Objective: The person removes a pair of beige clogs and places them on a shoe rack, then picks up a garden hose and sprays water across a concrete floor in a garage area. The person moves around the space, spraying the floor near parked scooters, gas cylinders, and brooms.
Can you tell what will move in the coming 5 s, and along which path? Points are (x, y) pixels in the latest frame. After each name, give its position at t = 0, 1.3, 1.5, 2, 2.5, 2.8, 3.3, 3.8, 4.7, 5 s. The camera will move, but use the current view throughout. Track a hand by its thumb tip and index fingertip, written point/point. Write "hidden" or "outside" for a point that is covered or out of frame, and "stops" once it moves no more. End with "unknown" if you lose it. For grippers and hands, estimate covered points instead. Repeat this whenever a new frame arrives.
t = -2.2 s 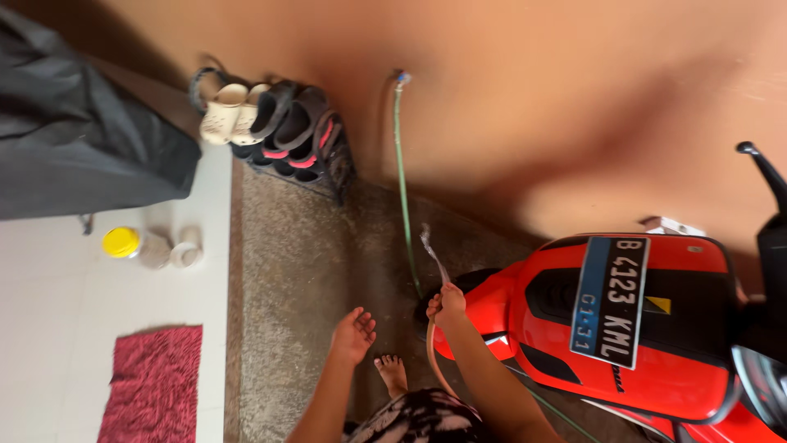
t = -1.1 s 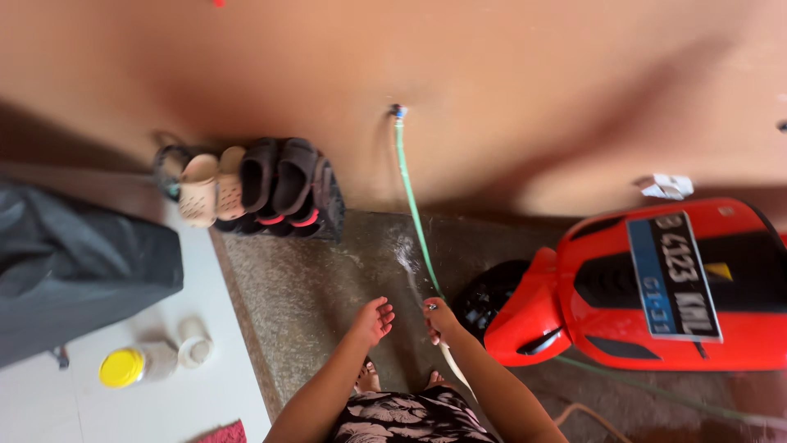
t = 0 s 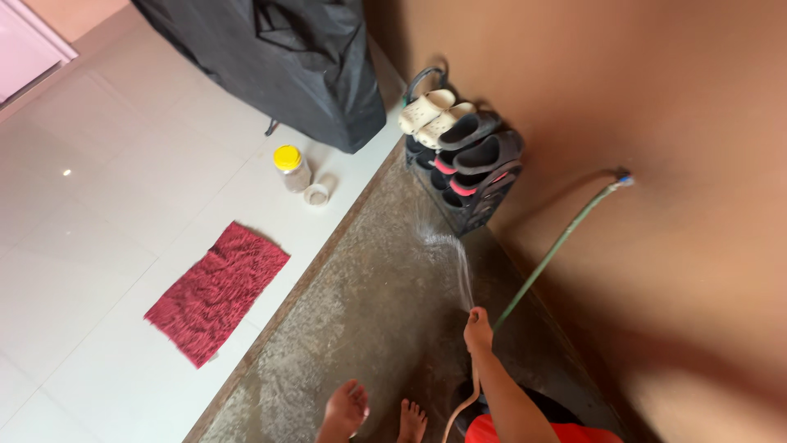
green and tan garden hose: (475, 386) (428, 441) (431, 430) (419, 394) outside outside outside outside outside outside
left hand: (353, 373)/(359, 373) (292, 442)/(303, 433) outside outside outside outside outside (383, 442)/(389, 436) outside outside
right hand: (472, 313)/(471, 310) (425, 334)/(429, 324) (411, 330)/(415, 323) (382, 322)/(389, 320) (354, 400)/(361, 396) outside (458, 403)/(460, 396) (474, 376)/(475, 369) (442, 368)/(446, 356) (439, 359)/(441, 351)

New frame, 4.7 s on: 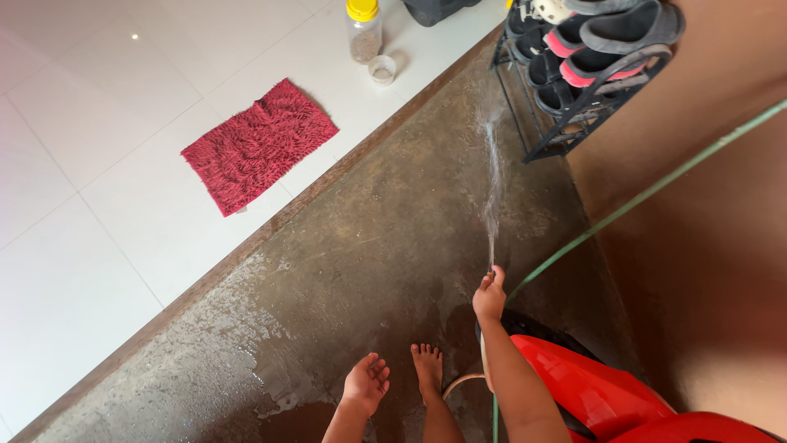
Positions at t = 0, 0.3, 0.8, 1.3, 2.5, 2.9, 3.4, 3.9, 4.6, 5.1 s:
green and tan garden hose: (484, 367) (483, 357) (486, 339) (480, 353) (461, 334) (452, 336) (412, 385) outside outside outside
left hand: (371, 356)/(377, 355) (363, 356)/(370, 354) (357, 357)/(363, 355) (351, 366)/(358, 364) (329, 390)/(335, 388) (321, 398)/(327, 395) outside outside outside outside
right hand: (488, 275)/(495, 266) (487, 265)/(492, 258) (485, 254)/(487, 250) (456, 256)/(457, 251) (426, 247)/(427, 241) (403, 256)/(405, 251) (335, 321)/(336, 317) outside outside outside

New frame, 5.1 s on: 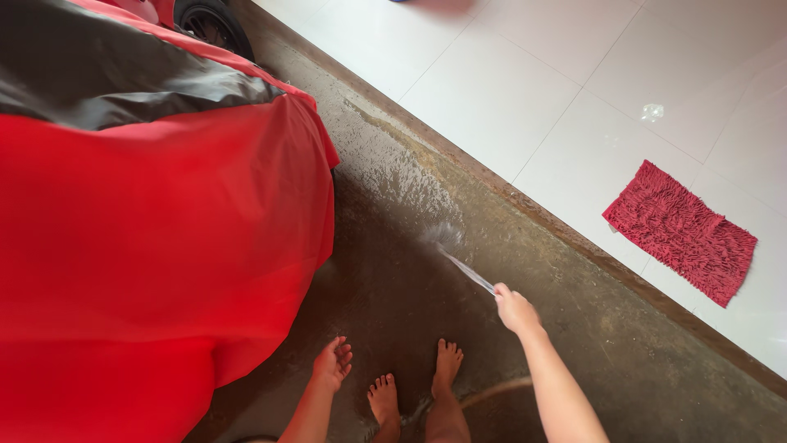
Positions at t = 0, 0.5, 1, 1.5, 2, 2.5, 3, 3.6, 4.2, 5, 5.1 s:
green and tan garden hose: (504, 386) (541, 367) (562, 319) (525, 284) (465, 232) (467, 191) (506, 175) (487, 172) (478, 163) (520, 194) (530, 205)
left hand: (339, 335)/(345, 335) (393, 310)/(398, 310) (420, 275)/(426, 277) (384, 245)/(389, 249) (361, 239)/(368, 241) (376, 223)/(382, 225) (431, 213)/(438, 213) (415, 219)/(421, 219) (411, 227)/(417, 226) (422, 235)/(427, 234) (424, 240)/(429, 239)
right hand: (498, 298)/(497, 292) (528, 282)/(526, 278) (541, 237)/(536, 232) (495, 196)/(492, 194) (449, 153)/(446, 151) (440, 124)/(438, 120) (451, 115)/(448, 115) (442, 114)/(438, 114) (446, 98)/(443, 97) (473, 140)/(471, 139) (479, 157)/(479, 157)

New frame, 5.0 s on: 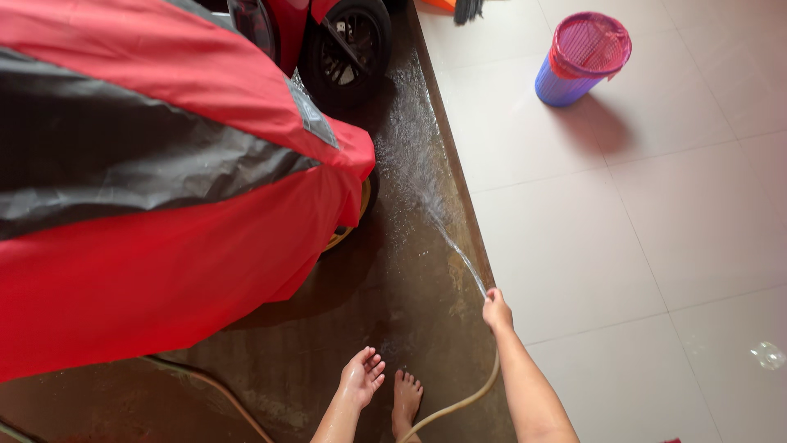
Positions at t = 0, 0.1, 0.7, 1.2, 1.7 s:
green and tan garden hose: (487, 386) (487, 405) outside outside outside
left hand: (367, 348)/(373, 350) (366, 353)/(373, 355) outside outside outside
right hand: (486, 297)/(487, 294) (479, 317)/(481, 315) (368, 405)/(369, 398) outside/(339, 433) outside

